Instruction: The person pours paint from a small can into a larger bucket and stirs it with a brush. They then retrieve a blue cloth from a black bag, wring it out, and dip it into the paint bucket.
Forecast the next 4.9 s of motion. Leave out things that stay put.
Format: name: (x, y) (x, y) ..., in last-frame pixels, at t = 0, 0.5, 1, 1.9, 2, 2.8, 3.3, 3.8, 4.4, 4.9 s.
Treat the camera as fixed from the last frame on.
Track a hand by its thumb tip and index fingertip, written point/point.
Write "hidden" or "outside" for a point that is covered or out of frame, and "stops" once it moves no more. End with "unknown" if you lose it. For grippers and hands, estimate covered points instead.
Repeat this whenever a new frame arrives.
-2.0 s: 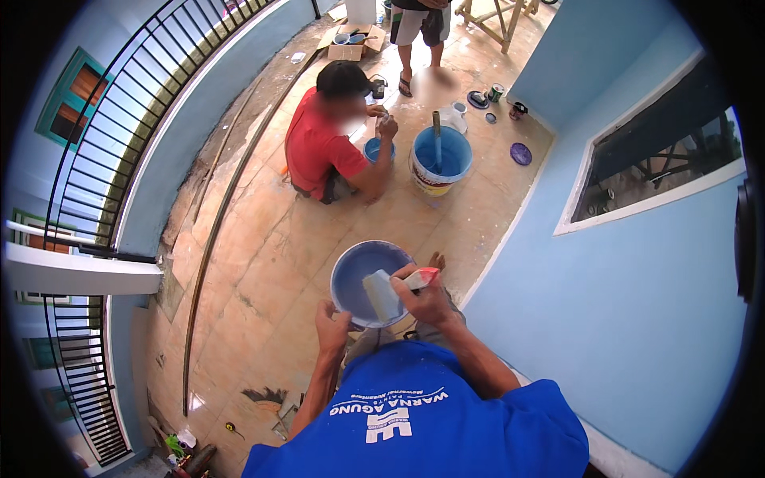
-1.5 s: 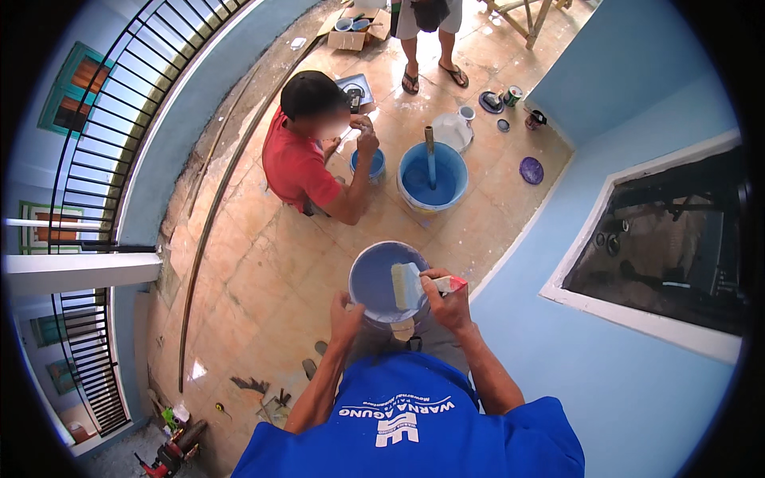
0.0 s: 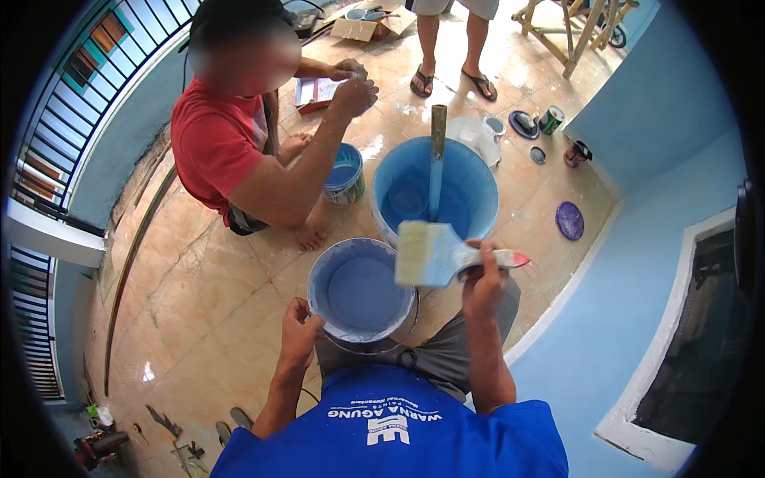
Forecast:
small purple paint pail: (361, 292) (353, 287) (351, 293) (345, 293) (345, 293) (342, 288) (344, 287) (348, 280) (368, 239) (374, 229)
paintbrush with red-tipped handle: (452, 256) (461, 218) (449, 218) (441, 193) (440, 192) (420, 193) (455, 209) (455, 196) (462, 208) (445, 247)
left hand: (322, 318)/(313, 311) (312, 311)/(304, 304) (313, 321)/(305, 315) (311, 324)/(301, 320) (311, 324)/(300, 320) (308, 319)/(300, 312) (310, 318)/(302, 311) (311, 311)/(301, 302) (328, 263)/(312, 262) (337, 248)/(317, 250)
right hand: (488, 245)/(476, 243) (464, 205)/(467, 209) (445, 210)/(452, 215) (436, 181)/(436, 176) (434, 183)/(432, 177) (408, 193)/(416, 194) (408, 209)/(419, 208) (414, 186)/(421, 183) (425, 205)/(432, 198) (393, 286)/(402, 267)

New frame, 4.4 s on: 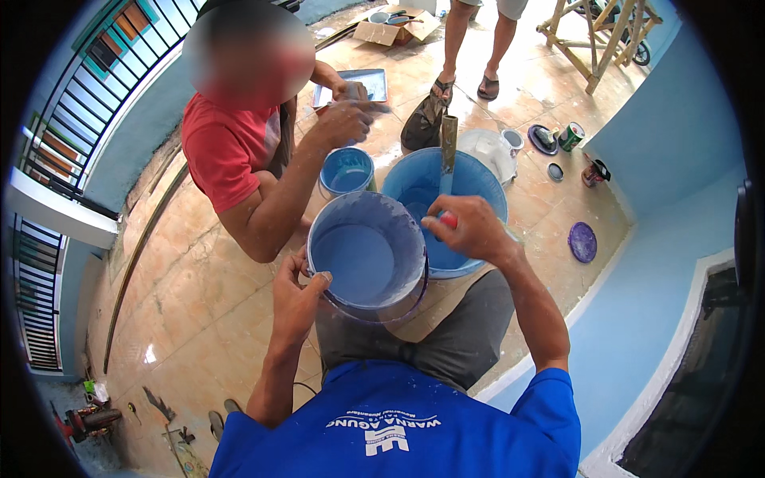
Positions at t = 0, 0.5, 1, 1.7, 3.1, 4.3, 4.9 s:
small purple paint pail: (367, 253) (373, 245) (374, 238) (387, 232) (383, 226) stops
paintbrush with red-tipped handle: (466, 229) (443, 269) (436, 275) (445, 299) (520, 207) (511, 218) (504, 220)
left hand: (325, 275)/(310, 272) (334, 261)/(315, 261) (344, 253)/(323, 254) (354, 230)/(330, 234) (391, 202)/(361, 192) (423, 201)/(393, 192) (442, 202)/(413, 186)
right hand: (428, 224)/(436, 217) (386, 304)/(397, 286) (378, 304)/(383, 287) (374, 300)/(391, 284) (527, 167)/(513, 173) (521, 178)/(507, 187) (517, 181)/(499, 189)

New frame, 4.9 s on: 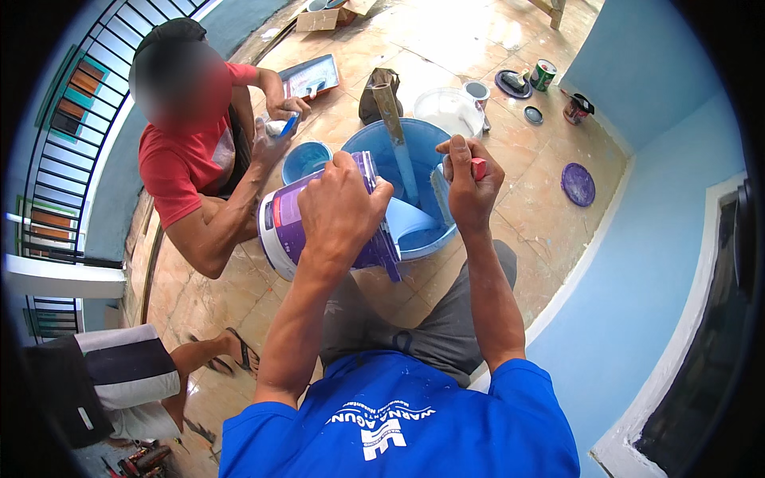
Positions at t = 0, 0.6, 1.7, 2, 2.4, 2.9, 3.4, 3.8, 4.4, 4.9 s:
small purple paint pail: (325, 219) (333, 217) (346, 209) (348, 205) (353, 207) (359, 206) (364, 203) (367, 199) stops
left hand: (378, 182)/(343, 173) (394, 176)/(360, 164) (404, 167)/(378, 161) (403, 163)/(387, 157) (413, 163)/(393, 155) (415, 160)/(399, 153) (418, 157)/(407, 151) (423, 157)/(415, 148) stops
right hand: (456, 138)/(440, 152) (461, 137)/(444, 152) (479, 145)/(457, 156) (475, 146)/(455, 157) (482, 145)/(462, 157) (482, 146)/(461, 157) (483, 147)/(463, 158) stops

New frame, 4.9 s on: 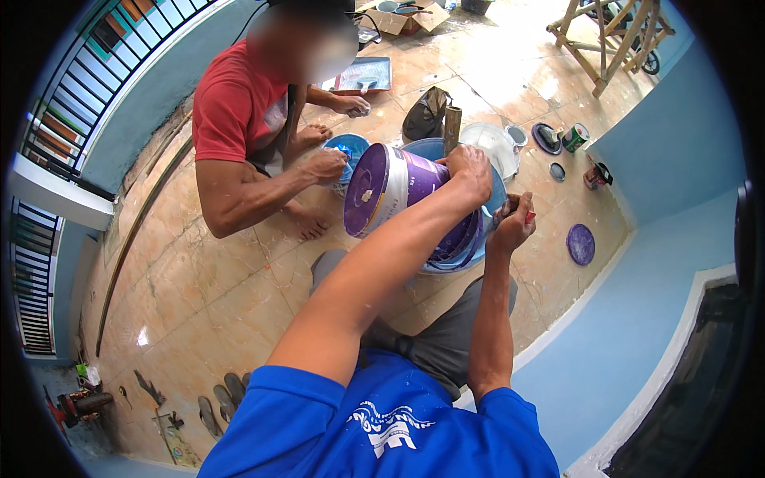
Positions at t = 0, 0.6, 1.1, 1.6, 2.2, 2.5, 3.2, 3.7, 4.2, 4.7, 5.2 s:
small purple paint pail: (411, 203) (412, 202) (412, 202) (412, 204) (410, 204) (390, 205) (388, 201) (395, 196) (385, 194) (396, 191) (403, 188)
paintbrush with red-tipped handle: (500, 215) (501, 215) (501, 215) (501, 213) (501, 216) (490, 217) (479, 219) (416, 195) (400, 194) (429, 203) (456, 213)
left hand: (473, 186)/(467, 172) (474, 185)/(468, 172) (472, 183)/(467, 172) (472, 184)/(467, 173) (471, 182)/(462, 172) (454, 182)/(434, 168) (380, 181)/(359, 175) (395, 172)/(371, 162) (416, 175)/(402, 152) (451, 188)/(430, 168) (464, 189)/(445, 169)
right hand: (531, 192)/(511, 197) (531, 195)/(511, 199) (531, 196)/(511, 199) (530, 195)/(510, 200) (530, 195)/(512, 198) (532, 190)/(512, 195) (530, 195)/(508, 202) (422, 170)/(423, 170) (379, 188)/(374, 168) (407, 204)/(404, 193) (447, 225)/(447, 211)

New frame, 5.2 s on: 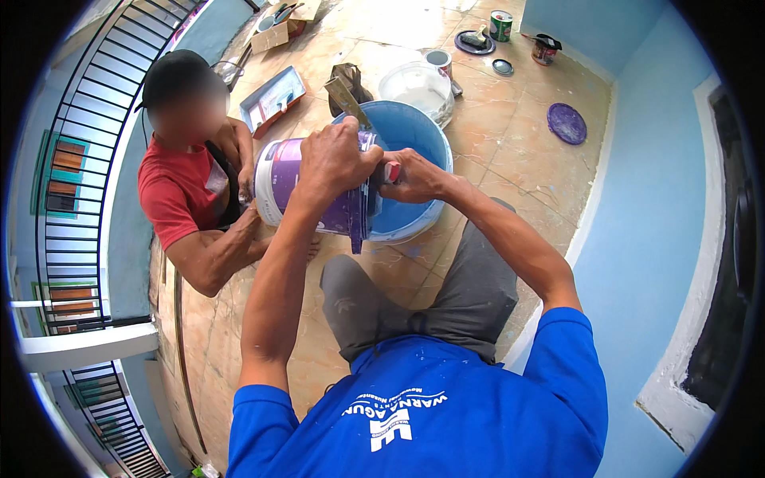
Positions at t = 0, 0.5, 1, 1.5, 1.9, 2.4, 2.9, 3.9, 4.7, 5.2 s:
small purple paint pail: (317, 185) (314, 189) (284, 220) (259, 242) (256, 243) (251, 237) (254, 237) (212, 263) (210, 255) (272, 193)
paintbrush with red-tipped handle: (385, 174) (410, 176) (394, 168) (398, 206) (399, 202) (402, 201) (402, 203) hidden hidden (441, 103)
left hand: (372, 149)/(347, 142) (359, 155)/(333, 152) (310, 198)/(289, 177) (258, 251)/(248, 260) (246, 266)/(243, 271) (242, 263)/(239, 270) (243, 263)/(240, 267) (258, 267)/(252, 272) (258, 264)/(252, 263) (275, 215)/(273, 224)
right hand: (382, 190)/(377, 177) (413, 185)/(409, 172) (395, 176)/(392, 170) (397, 206)/(394, 206) (402, 204)/(399, 203) (401, 200)/(397, 199) (399, 202)/(397, 202) (398, 205)/(399, 201) (392, 205)/(393, 201) (523, 107)/(519, 112)

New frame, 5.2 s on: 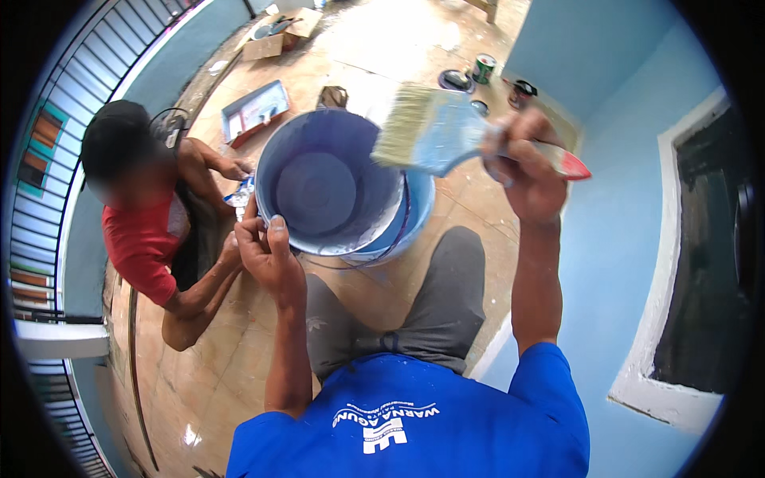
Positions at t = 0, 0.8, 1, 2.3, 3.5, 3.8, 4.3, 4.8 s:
small purple paint pail: (330, 185) (495, 233) (487, 220) (331, 204) stops
paintbrush with red-tipped handle: (460, 136) (520, 250) (507, 235) hidden hidden hidden hidden hidden
blue plastic scoop: (351, 211) (351, 211) (351, 211) (348, 228) (362, 178) (364, 179) (365, 176) (373, 165)
left hand: (276, 219)/(271, 228) (487, 251)/(474, 247) (477, 247)/(458, 245) (315, 220)/(297, 210) (307, 223)/(296, 214) (309, 223)/(294, 213) (311, 222)/(301, 213) (310, 221)/(300, 213)
right hand: (525, 148)/(520, 152) (527, 241)/(525, 240) (514, 233)/(512, 229) (371, 214)/(368, 210) (420, 172)/(424, 165) (426, 178)/(431, 172) (421, 179)/(434, 180) (429, 172)/(443, 174)

